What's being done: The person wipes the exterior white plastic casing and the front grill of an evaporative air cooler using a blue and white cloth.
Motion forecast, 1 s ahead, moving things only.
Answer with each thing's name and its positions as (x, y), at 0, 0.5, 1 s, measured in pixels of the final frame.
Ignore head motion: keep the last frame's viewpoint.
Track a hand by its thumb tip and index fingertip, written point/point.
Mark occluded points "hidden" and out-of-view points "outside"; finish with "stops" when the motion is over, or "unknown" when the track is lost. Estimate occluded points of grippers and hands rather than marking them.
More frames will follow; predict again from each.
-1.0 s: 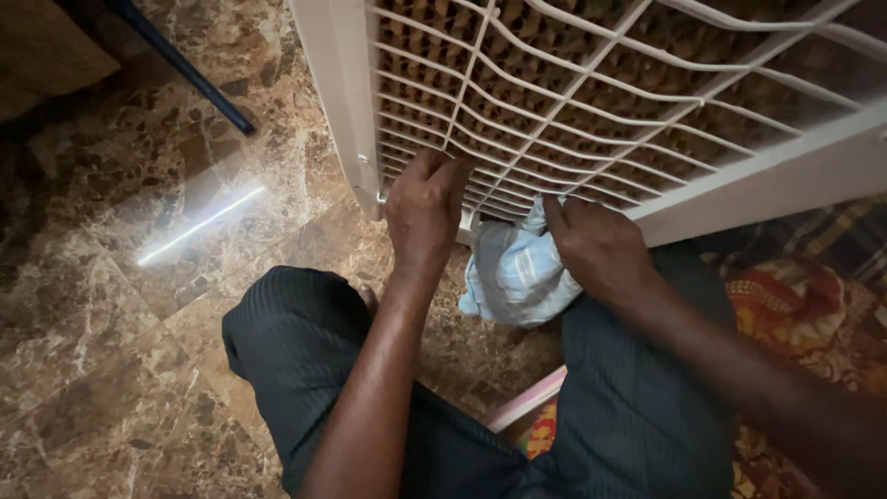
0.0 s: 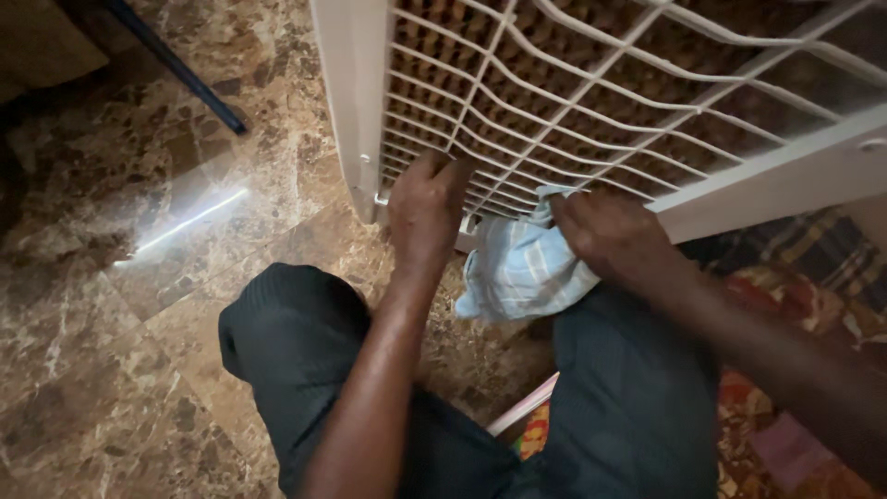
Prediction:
right hand: (576, 228)/(561, 202) (572, 226)/(568, 208) (602, 224)/(606, 205)

